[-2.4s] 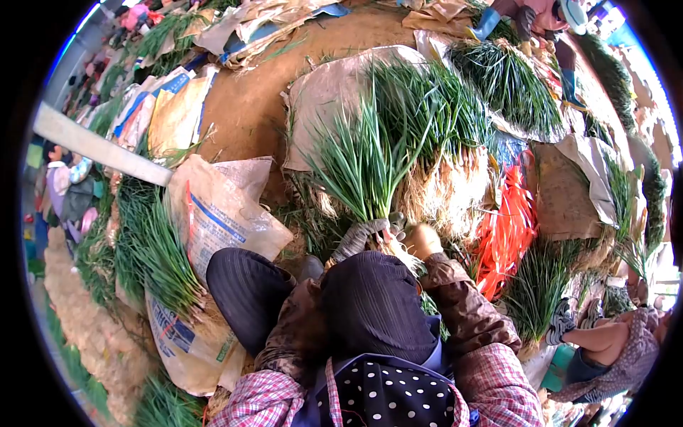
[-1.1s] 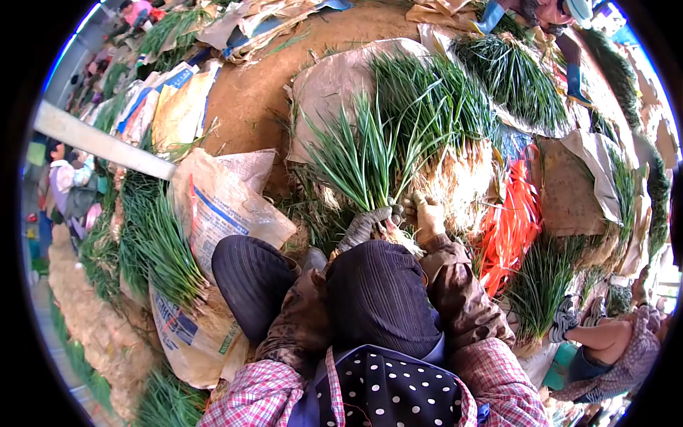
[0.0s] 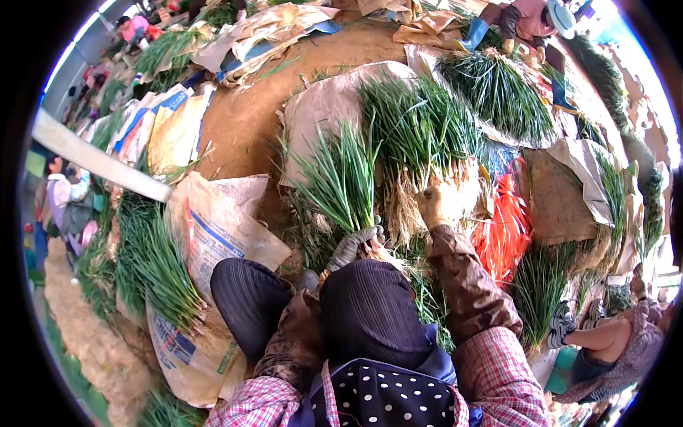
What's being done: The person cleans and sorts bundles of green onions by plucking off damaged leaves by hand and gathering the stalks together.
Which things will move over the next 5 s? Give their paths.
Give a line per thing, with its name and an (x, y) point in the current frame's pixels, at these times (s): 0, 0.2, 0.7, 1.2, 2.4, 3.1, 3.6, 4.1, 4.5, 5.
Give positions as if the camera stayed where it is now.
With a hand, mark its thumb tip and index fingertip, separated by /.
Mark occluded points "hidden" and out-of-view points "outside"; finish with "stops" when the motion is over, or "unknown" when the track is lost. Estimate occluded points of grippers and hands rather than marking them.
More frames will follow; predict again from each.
left hand: (372, 229)/(378, 224) (374, 232)/(379, 229) (376, 231)/(381, 223) (382, 237)/(389, 233) (377, 234)/(383, 235) (365, 224)/(371, 215) (364, 227)/(369, 218) (372, 228)/(378, 218) (385, 235)/(390, 238) (388, 232)/(390, 239)
right hand: (419, 194)/(422, 196) (410, 233)/(414, 236) (426, 250)/(430, 247) (401, 253)/(400, 246) (420, 186)/(426, 180) (421, 211)/(417, 212) (428, 338)/(431, 338) (439, 192)/(448, 189) (404, 239)/(405, 239) (398, 212)/(396, 212)

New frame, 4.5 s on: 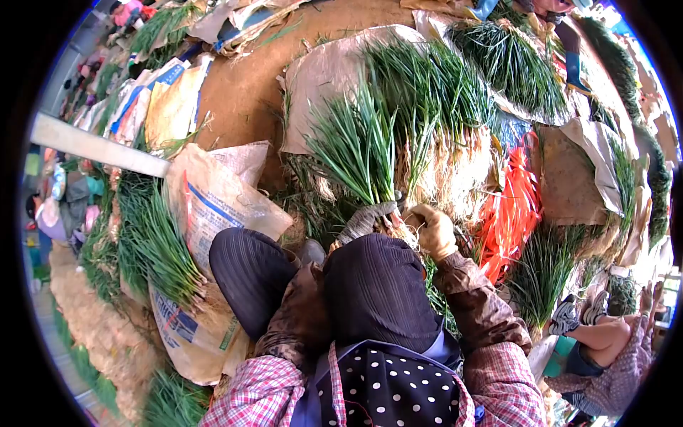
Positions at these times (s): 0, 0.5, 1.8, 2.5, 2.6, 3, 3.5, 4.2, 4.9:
bunch of green onions: (367, 169) (369, 169) (369, 166) (346, 167) (348, 164) (351, 161) (357, 163) (352, 164) (349, 167)
small handful of green onions: hidden hidden hidden (411, 129) (447, 108) (420, 124) hidden hidden hidden
left hand: (392, 205)/(397, 208) (395, 202)/(397, 209) (392, 203)/(398, 200) (367, 189)/(377, 184) (370, 188)/(380, 186) (377, 188)/(386, 185) (383, 193)/(390, 188) (380, 194)/(389, 186) (375, 199)/(382, 201)
right hand: (412, 210)/(413, 210) (406, 180)/(404, 180) (444, 151)/(448, 147) (434, 146)/(426, 149) (437, 131)/(439, 136) (422, 146)/(420, 151) (437, 145)/(442, 142) (436, 231)/(442, 230) (436, 319)/(442, 321)

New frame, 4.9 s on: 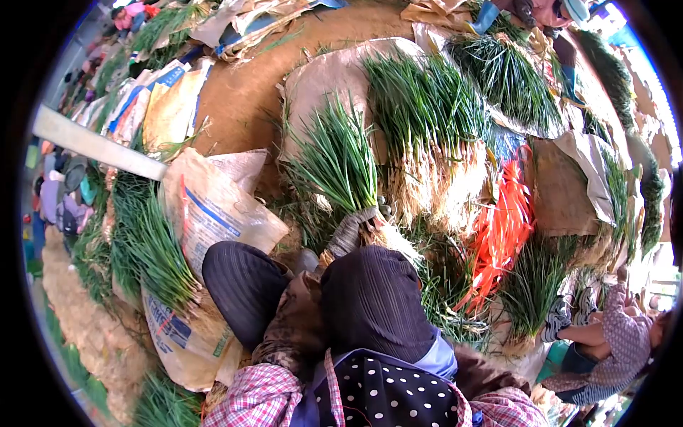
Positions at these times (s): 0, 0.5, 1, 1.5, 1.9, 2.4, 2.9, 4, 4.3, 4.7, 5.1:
bunch of green onions: (348, 178) (352, 176) (361, 179) (359, 181) (366, 181) (361, 180) stops
green onion stalk: hidden hidden hidden hidden (419, 161) (387, 168) hidden hidden hidden hidden hidden
left hand: (373, 210)/(379, 213) (375, 205)/(381, 210) (384, 209)/(389, 217) (382, 211)/(386, 215) (390, 216)/(394, 218) (380, 211)/(385, 216) stops
right hand: (429, 328)/(436, 330) (436, 158)/(444, 158) (424, 211)/(423, 211) (438, 226)/(440, 223) (421, 207)/(422, 205) (393, 188)/(385, 188) (414, 186)/(425, 183) (394, 187)/(387, 188) (388, 211)/(386, 209) (427, 162)/(435, 152) (405, 209)/(405, 206)

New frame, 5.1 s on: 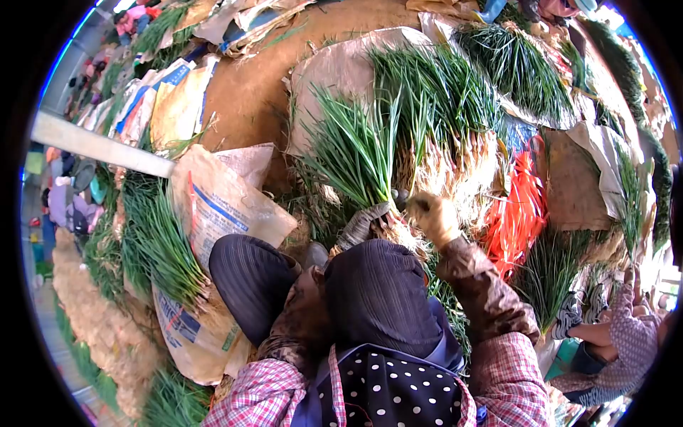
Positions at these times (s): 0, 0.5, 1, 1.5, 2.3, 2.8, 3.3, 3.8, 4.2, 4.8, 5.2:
green onion stalk: hidden hidden hidden hidden hidden hidden (424, 140) (397, 157) hidden hidden hidden
left hand: (383, 206)/(392, 205) (388, 209)/(392, 216) (380, 205)/(387, 205) (387, 205)/(395, 203) (379, 205)/(384, 208) (373, 206)/(383, 205) (378, 202)/(386, 205) (381, 207)/(382, 216) (380, 205)/(386, 218) (376, 205)/(386, 204) (378, 205)/(387, 206)
right hand: (413, 202)/(413, 198) (413, 175)/(411, 175) (410, 205)/(413, 202) (413, 223)/(406, 217) (398, 180)/(392, 179) (402, 215)/(397, 209) (419, 172)/(423, 173) (402, 196)/(399, 190) (396, 178)/(396, 177) (415, 179)/(419, 172) (417, 191)/(419, 189)

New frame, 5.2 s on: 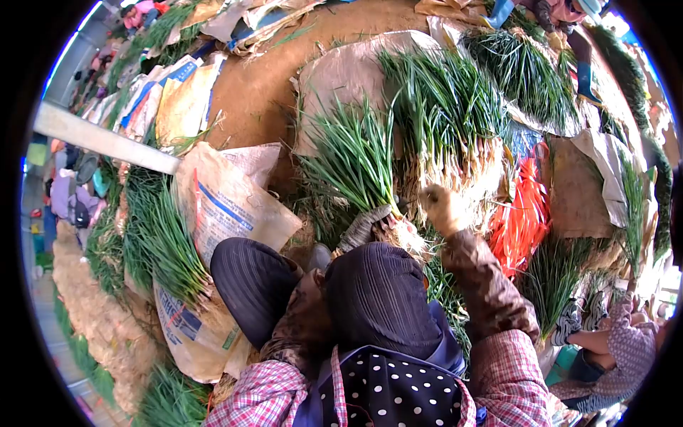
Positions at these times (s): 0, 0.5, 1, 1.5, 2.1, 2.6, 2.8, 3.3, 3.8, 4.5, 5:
green onion stalk: hidden hidden hidden (401, 168) (387, 164) hidden hidden hidden hidden hidden hidden
green onion stalk: hidden hidden hidden hidden hidden hidden hidden (414, 165) (400, 168) hidden hidden
left hand: (386, 209)/(394, 210) (395, 212)/(399, 225) (379, 204)/(382, 212) (375, 204)/(379, 212) (384, 209)/(388, 214) (387, 215)/(390, 220) (389, 214)/(392, 218) (387, 212)/(391, 220) stops
right hand: (424, 195)/(425, 193) (403, 191)/(404, 189) (407, 208)/(409, 205) (411, 211)/(407, 207) (397, 186)/(392, 187) (409, 200)/(409, 198) (414, 210)/(419, 206) (420, 215)/(418, 212) (403, 189)/(402, 188) (397, 194)/(403, 193) (406, 201)/(409, 198)

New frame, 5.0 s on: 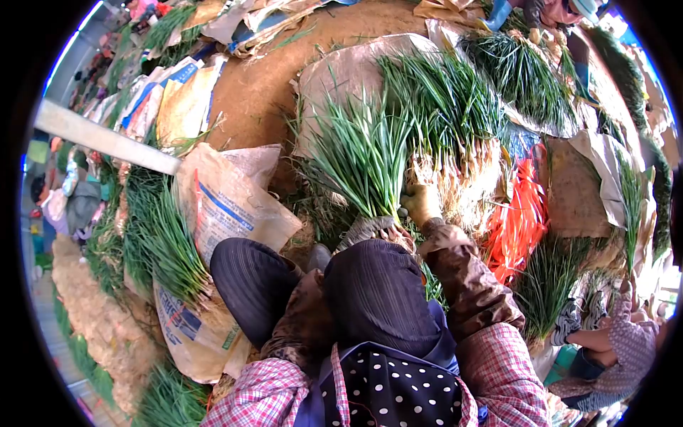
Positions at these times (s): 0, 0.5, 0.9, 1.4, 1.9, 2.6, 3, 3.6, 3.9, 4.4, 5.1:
bunch of green onions: (372, 181) (360, 177) (357, 171) (348, 174) (349, 178) (350, 181) (351, 182) (344, 179) (346, 177) (346, 180) (351, 184)
green onion stalk: hidden hidden hidden hidden hidden hidden hidden hidden (396, 142) (383, 162) (386, 165)
left hand: (391, 216)/(394, 222) (379, 205)/(390, 216) (380, 201)/(393, 221) (373, 202)/(383, 203) (371, 205)/(385, 212) (378, 208)/(381, 215) (375, 208)/(379, 217) (365, 203)/(377, 210) (370, 205)/(375, 214) (372, 208)/(377, 213) (368, 215)/(375, 219)
right hand: (404, 201)/(407, 198) (416, 142)/(426, 142) (418, 146)/(419, 151) (420, 269)/(424, 269) (416, 151)/(424, 147) (389, 185)/(394, 185) (388, 190)/(390, 192) (402, 157)/(410, 163) (395, 179)/(395, 176) (386, 187)/(388, 187) (386, 194)/(385, 192)

